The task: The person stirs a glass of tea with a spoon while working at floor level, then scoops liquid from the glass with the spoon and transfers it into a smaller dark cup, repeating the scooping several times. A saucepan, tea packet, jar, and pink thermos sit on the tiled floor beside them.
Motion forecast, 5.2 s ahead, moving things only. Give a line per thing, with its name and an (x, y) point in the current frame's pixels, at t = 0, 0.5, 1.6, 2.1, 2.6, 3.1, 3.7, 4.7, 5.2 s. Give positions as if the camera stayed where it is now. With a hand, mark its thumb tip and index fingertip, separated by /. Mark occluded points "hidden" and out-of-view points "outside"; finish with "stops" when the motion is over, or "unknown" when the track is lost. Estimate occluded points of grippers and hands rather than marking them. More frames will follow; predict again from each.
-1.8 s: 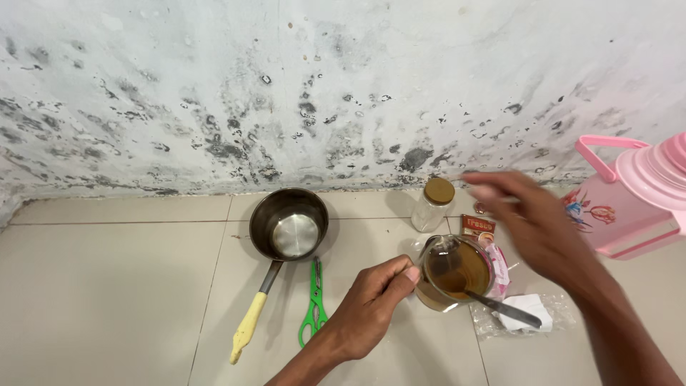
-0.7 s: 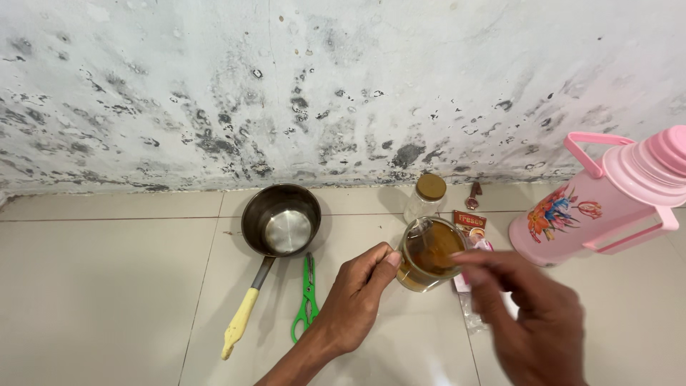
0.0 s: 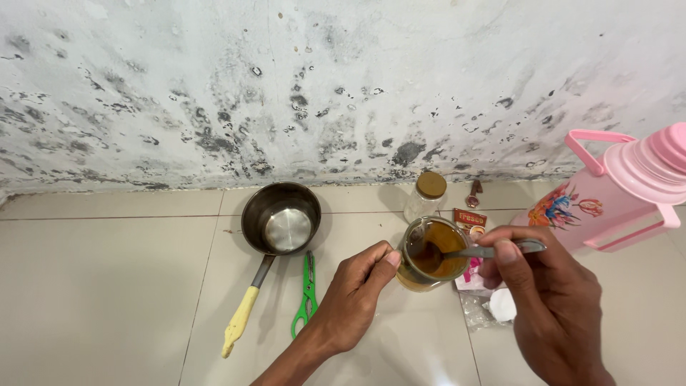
glass mug of tea: (432, 253) (433, 256) (438, 267) (439, 267) (438, 265) (432, 259) stops
metal spoon: (479, 251) (495, 240) (504, 261) (497, 248) (480, 254) (474, 256) stops
tea bag with string: (418, 242) (421, 245) (433, 253) (437, 242) (438, 240) (434, 235) (433, 237) (425, 243) (427, 243)
right hand: (507, 249)/(486, 242) (522, 237)/(507, 226) (553, 251)/(526, 244) (529, 247)/(505, 239) (519, 266)/(500, 249) (513, 274)/(498, 256) (501, 274)/(488, 254) (502, 273)/(486, 252) (498, 274)/(492, 252)

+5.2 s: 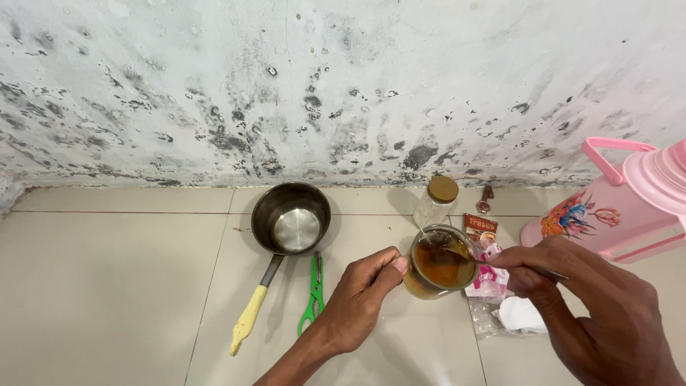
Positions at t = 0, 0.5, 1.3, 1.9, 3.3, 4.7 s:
metal spoon: (488, 263) (481, 265) (489, 254) (492, 263) (498, 261) (484, 246)
right hand: (513, 279)/(507, 257) (500, 273)/(491, 255) (514, 255)/(499, 240) (521, 258)/(508, 245) (535, 255)/(521, 246) (506, 233)/(496, 225)

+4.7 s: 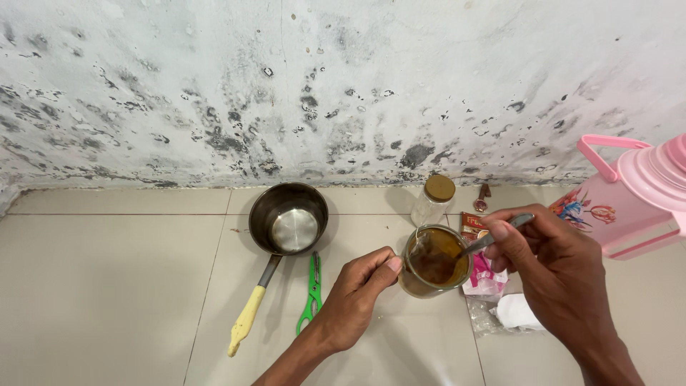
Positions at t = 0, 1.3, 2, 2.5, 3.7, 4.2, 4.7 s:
glass mug of tea: (434, 261) (448, 287) (448, 297) (455, 309) (446, 297) (443, 297) (431, 278)
metal spoon: (479, 244) (503, 282) (505, 299) (512, 318) (505, 303) (499, 299) (472, 268)
tea bag with string: (424, 249) (436, 279) (437, 284) (442, 295) (434, 275) (429, 280) (430, 263)
left hand: (398, 261)/(376, 286) (406, 273)/(381, 296) (407, 281)/(385, 302) (414, 288)/(383, 308) (402, 280)/(379, 300) (404, 282)/(377, 301) (396, 269)/(375, 293)
right hand: (501, 231)/(491, 223) (447, 248)/(447, 255) (451, 265)/(418, 259) (459, 276)/(453, 277) (446, 256)/(427, 267) (500, 240)/(511, 247) (506, 268)/(526, 261)

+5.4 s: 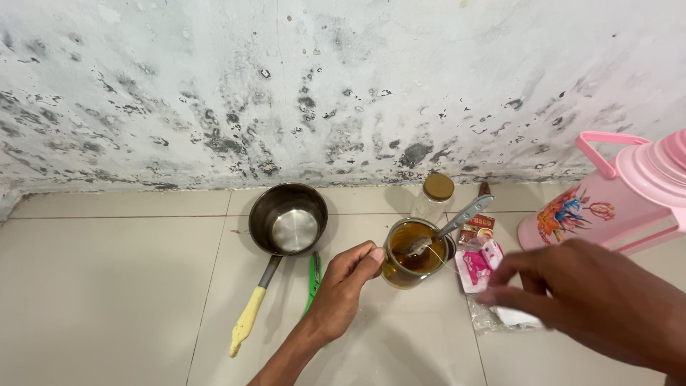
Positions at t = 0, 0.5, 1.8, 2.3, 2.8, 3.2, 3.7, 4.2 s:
glass mug of tea: (414, 253) (409, 247) (427, 258) (429, 259) stops
metal spoon: (452, 225) (445, 216) (472, 227) (455, 238) (463, 235) (460, 236) (452, 240) (461, 233)
tea bag with string: (418, 247) (407, 242) (428, 249) (432, 239) (444, 229) (446, 240) (433, 248) (440, 229)
left hand: (380, 251)/(364, 276) (375, 247)/(357, 272) (396, 257)/(378, 282) (397, 257)/(383, 282) stops
right hand: (493, 291)/(511, 298) (454, 278)/(457, 295) (448, 236)/(456, 246) (461, 211)/(467, 220) (486, 197)/(495, 210) (480, 214)/(485, 226) (455, 214)/(463, 222) (479, 193)/(486, 198)

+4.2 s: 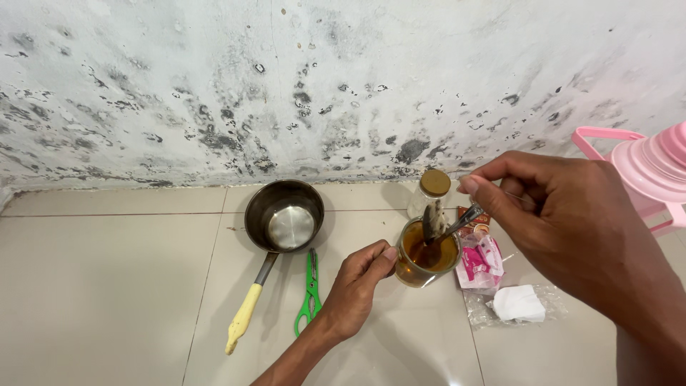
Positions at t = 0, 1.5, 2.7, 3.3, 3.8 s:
metal spoon: (456, 226) (457, 219) (437, 233) (456, 221) (466, 214)
tea bag with string: (434, 222) (434, 221) (418, 238) (434, 222) (441, 218)
right hand: (473, 185)/(479, 190) (472, 180)/(481, 183) (441, 217)/(444, 217) (478, 183)/(482, 177) (485, 183)/(492, 182)

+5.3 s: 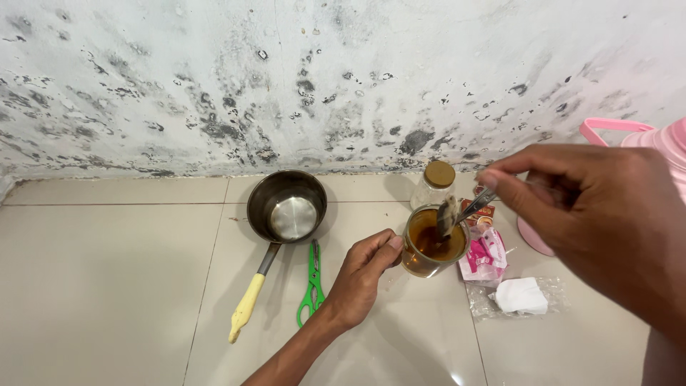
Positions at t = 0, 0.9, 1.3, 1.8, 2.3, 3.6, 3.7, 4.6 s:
metal spoon: (466, 212) (474, 211) (475, 211) (454, 225) (465, 213) (462, 221) stops
tea bag with string: (447, 217) (452, 215) (451, 213) (438, 237) (438, 220) (440, 235) (440, 232) (440, 225)
right hand: (492, 182)/(499, 181) (494, 174)/(506, 175) (496, 170)/(509, 175) (454, 212)/(464, 212) (477, 185)/(488, 182) (464, 205)/(473, 208) (475, 201)/(485, 198) (482, 194)/(486, 192)

